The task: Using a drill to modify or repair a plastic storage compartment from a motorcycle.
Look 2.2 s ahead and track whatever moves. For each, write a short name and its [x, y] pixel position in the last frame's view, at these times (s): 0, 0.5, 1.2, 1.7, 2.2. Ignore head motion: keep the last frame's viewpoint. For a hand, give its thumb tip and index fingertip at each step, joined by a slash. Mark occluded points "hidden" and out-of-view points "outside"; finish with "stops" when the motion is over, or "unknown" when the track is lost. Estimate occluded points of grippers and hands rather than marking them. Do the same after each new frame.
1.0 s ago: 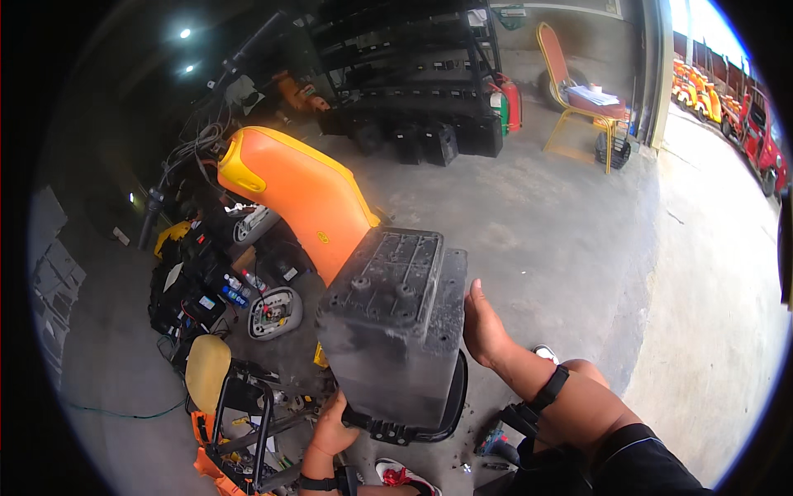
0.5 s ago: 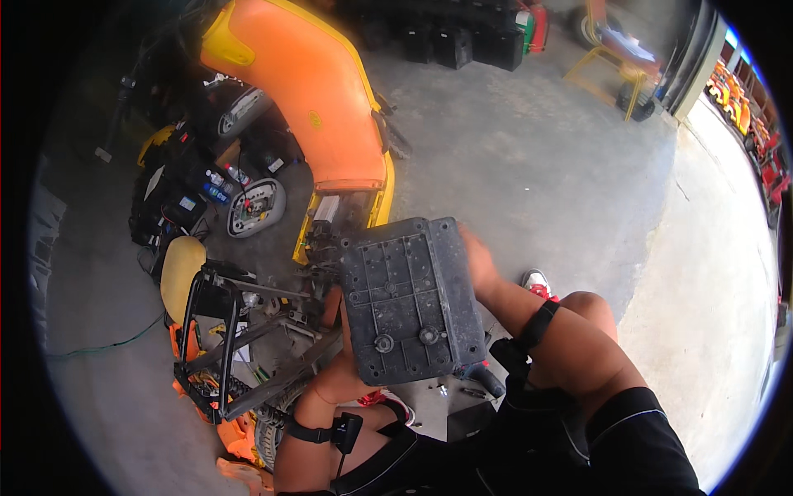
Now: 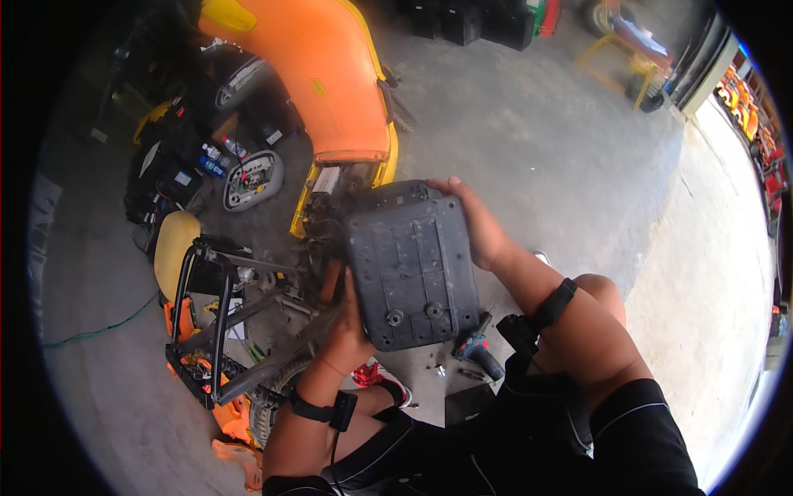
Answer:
black plastic storage compartment: [409, 265] [423, 265] [425, 289] [411, 325] [427, 286]
left hand: [393, 331]/[344, 268] [392, 320]/[365, 266] [374, 317]/[382, 262] [359, 331]/[367, 290] [385, 325]/[402, 296]
right hand: [452, 176]/[422, 187] [455, 200]/[444, 209] [468, 236]/[458, 249] [429, 285]/[434, 260] [396, 335]/[410, 322]

